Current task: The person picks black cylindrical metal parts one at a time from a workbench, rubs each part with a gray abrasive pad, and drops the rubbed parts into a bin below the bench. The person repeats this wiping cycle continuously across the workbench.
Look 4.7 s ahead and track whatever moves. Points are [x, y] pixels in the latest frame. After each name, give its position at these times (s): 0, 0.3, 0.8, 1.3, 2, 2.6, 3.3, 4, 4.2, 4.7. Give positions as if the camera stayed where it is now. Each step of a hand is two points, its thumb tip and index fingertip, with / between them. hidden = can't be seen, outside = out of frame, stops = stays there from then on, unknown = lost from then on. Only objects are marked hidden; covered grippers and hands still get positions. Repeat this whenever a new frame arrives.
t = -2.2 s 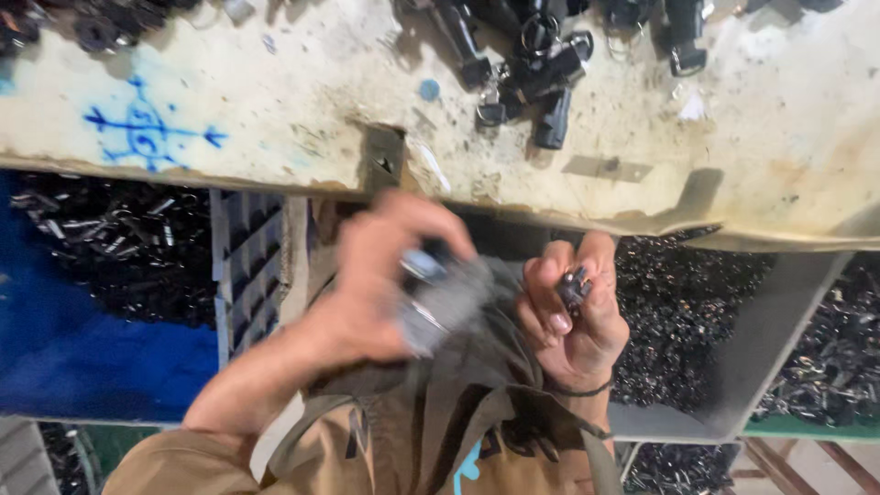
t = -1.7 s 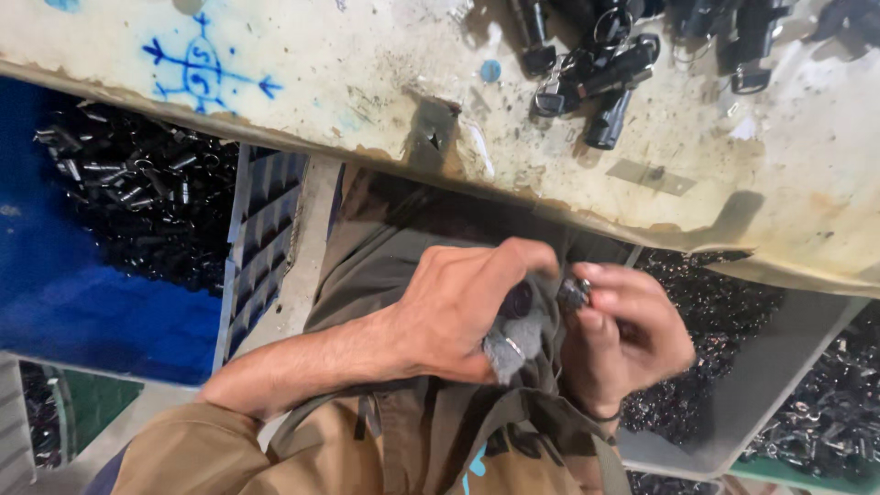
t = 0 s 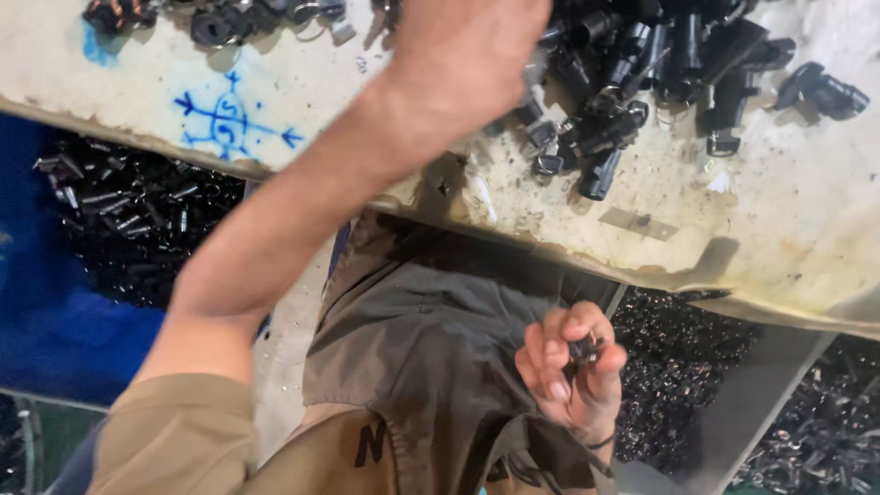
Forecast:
black lock cylinder with key: hidden [524, 73] [509, 279] [504, 283] [498, 287] [498, 302] [498, 319] hidden hidden hidden
black lock cylinder with key: [529, 113] [529, 113] [529, 113] [529, 113] [529, 113] [529, 113] [529, 113] [529, 113] [529, 113] [529, 138]
handful of small black round caps: [584, 351] [562, 325] [590, 322] [576, 313] [582, 331] [585, 314] [587, 297] stops
left hand: [503, 38]/[520, 27] [478, 66]/[518, 38] [520, 320]/[528, 267] [271, 26]/[275, 7] [523, 332]/[525, 272] [518, 320]/[537, 277] [524, 351]/[532, 284] [482, 412]/[583, 284] [451, 330]/[501, 218] [493, 176]/[517, 112]
right hand: [619, 351]/[573, 329] [595, 326]/[563, 300] [618, 334]/[612, 317] [605, 319]/[598, 304] [606, 342]/[626, 321] [579, 311]/[574, 295] [626, 308]/[591, 278] [525, 363]/[538, 338] [513, 320]/[513, 306] [615, 317]/[572, 283]

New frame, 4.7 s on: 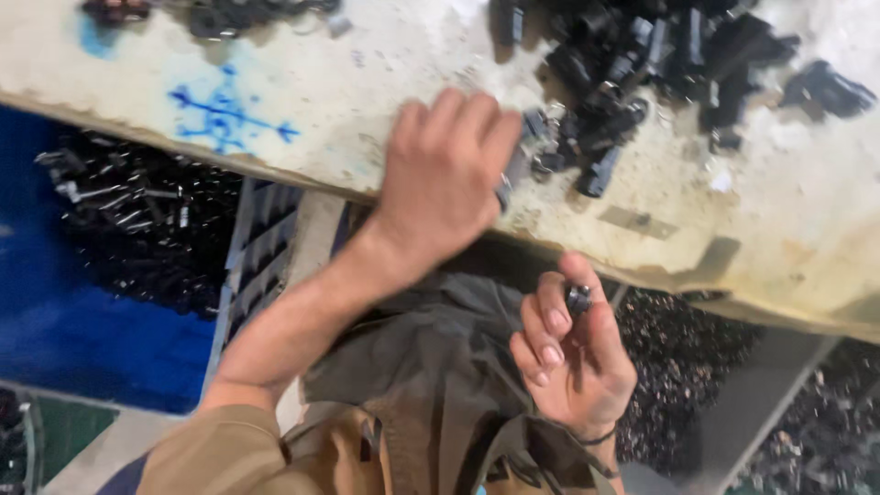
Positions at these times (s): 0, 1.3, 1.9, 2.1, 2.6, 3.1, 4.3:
black lock cylinder with key: hidden hidden hidden hidden hidden [636, 37] [502, 302]
handful of small black round caps: hidden hidden hidden hidden [668, 355] [738, 419] [590, 328]
left hand: [491, 173]/[515, 108] [249, 289]/[239, 180] [386, 365]/[485, 312] [432, 345]/[546, 318] [543, 153]/[598, 151] outside/[666, 32] [536, 339]/[534, 300]
right hand: [613, 316]/[569, 282] [699, 339]/[719, 335] [582, 327]/[563, 325] [586, 315]/[574, 306] [703, 364]/[694, 337] [798, 430]/[763, 406] [578, 318]/[591, 310]

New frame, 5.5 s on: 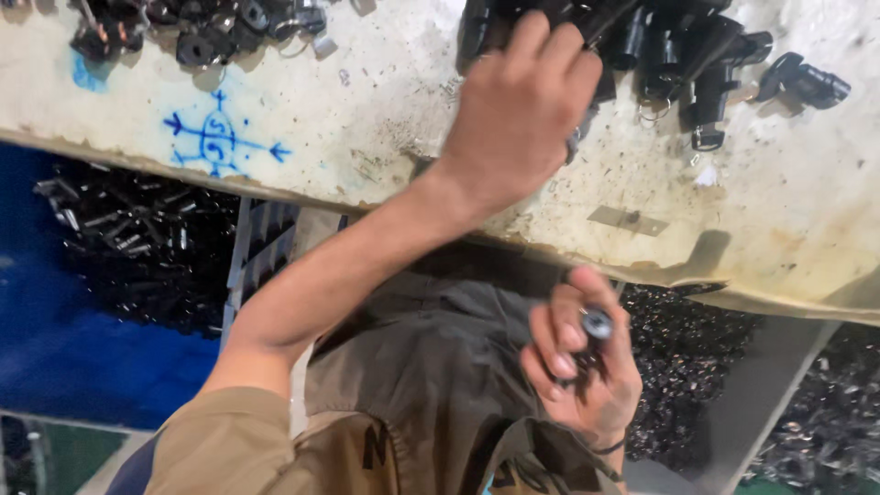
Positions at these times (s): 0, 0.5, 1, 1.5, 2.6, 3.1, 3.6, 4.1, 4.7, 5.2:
black lock cylinder with key: hidden hidden hidden hidden hidden hidden hidden hidden [515, 268] [510, 306]
handful of small black round caps: [591, 337] [572, 336] [558, 312] [549, 297] hidden [553, 299] [553, 308] [577, 297] [579, 296] [587, 333]
left hand: [551, 101]/[574, 73] [542, 356]/[549, 274] [452, 378]/[528, 258] [468, 109]/[505, 28] [494, 271]/[527, 236] [340, 207]/[340, 116] outside outside [495, 297]/[493, 238] [530, 348]/[538, 287]
right hand: [631, 324]/[587, 288] [564, 336]/[585, 320] [503, 357]/[503, 332] [576, 311]/[549, 270] [508, 295]/[502, 293] [578, 270]/[533, 273] [582, 299]/[555, 267] [597, 304]/[579, 259] [611, 302]/[602, 286] [605, 340]/[627, 324]

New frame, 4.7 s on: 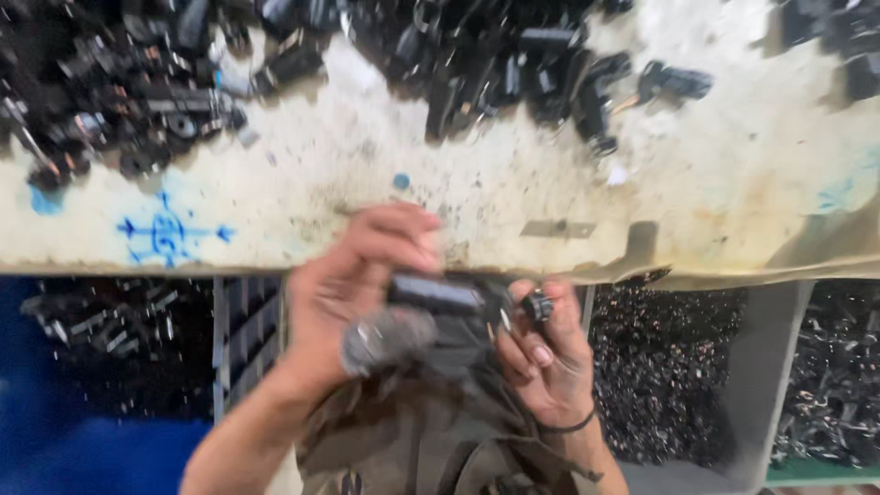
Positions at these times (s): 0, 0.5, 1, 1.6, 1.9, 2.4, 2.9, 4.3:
black lock cylinder with key: [437, 294] [461, 329] hidden hidden hidden hidden hidden hidden
black lock cylinder with key: [289, 66] [289, 66] [289, 66] [338, 83] [388, 270] [449, 314] hidden hidden
handful of small black round caps: [536, 307] [536, 340] [598, 280] [550, 322] [539, 323] [530, 328] hidden [558, 321]
left hand: [421, 325]/[415, 272] [488, 366]/[482, 306] [249, 357]/[206, 295] [304, 113]/[313, 79] [403, 263]/[422, 266] [476, 340]/[465, 300] [436, 404]/[488, 279] [344, 90]/[362, 45]
right hand: [566, 306]/[555, 293] [551, 343]/[572, 324] [619, 274]/[616, 258] [570, 313]/[563, 296] [568, 320]/[561, 302] [552, 327]/[570, 315] [467, 365]/[459, 347] [582, 323]/[572, 296]

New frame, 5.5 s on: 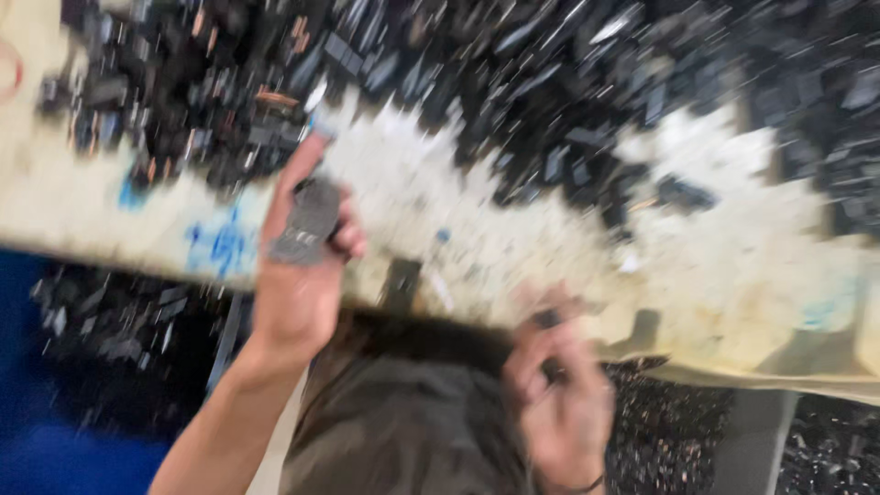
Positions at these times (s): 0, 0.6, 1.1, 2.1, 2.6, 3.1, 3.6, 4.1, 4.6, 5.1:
black lock cylinder with key: hidden hidden hidden hidden [360, 106] [485, 400] hidden hidden hidden hidden
handful of small black round caps: [550, 337] [515, 372] [512, 400] [533, 390] [541, 386] [536, 416] [532, 385] [528, 360] [561, 379] [554, 410]
left hand: [329, 202]/[324, 138] [496, 411]/[499, 369] [471, 393]/[483, 352] [265, 295]/[260, 204] [379, 137]/[374, 104] [511, 440]/[508, 361] [440, 454]/[505, 345] unknown
right hand: [563, 336]/[553, 291] [542, 374]/[522, 355] [511, 415]/[527, 401] [548, 344]/[514, 342] [563, 377]/[537, 353] [553, 439]/[566, 404] [469, 441]/[472, 419] [555, 374]/[524, 341] [582, 383]/[578, 351] [566, 419]/[588, 402]

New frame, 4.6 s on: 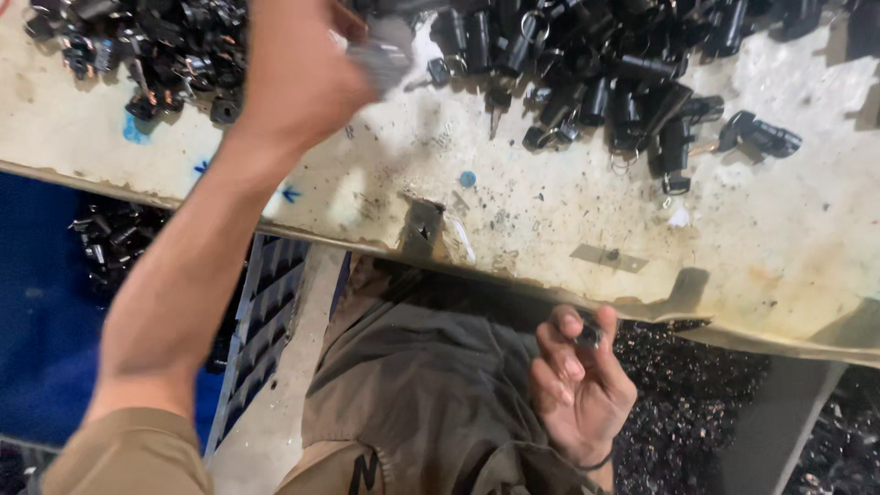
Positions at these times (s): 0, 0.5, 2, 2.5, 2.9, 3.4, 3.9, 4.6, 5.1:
handful of small black round caps: [587, 337] [578, 371] hidden hidden hidden hidden hidden hidden hidden
handful of small black round caps: hidden hidden hidden hidden hidden hidden [662, 411] [671, 407] [728, 434]
bunch of black lock cylinders with keys: hidden hidden hidden hidden hidden [549, 78] [498, 139] stops
left hand: [425, 26]/outside [540, 408]/[550, 301] unknown
right hand: [609, 342]/[608, 310] [591, 382]/[616, 365] [596, 346]/[615, 346] [610, 325]/[627, 328] [588, 316]/[605, 316] [598, 325]/[616, 316] [716, 406]/[703, 385] [710, 400]/[707, 387] [763, 438]/[751, 432]

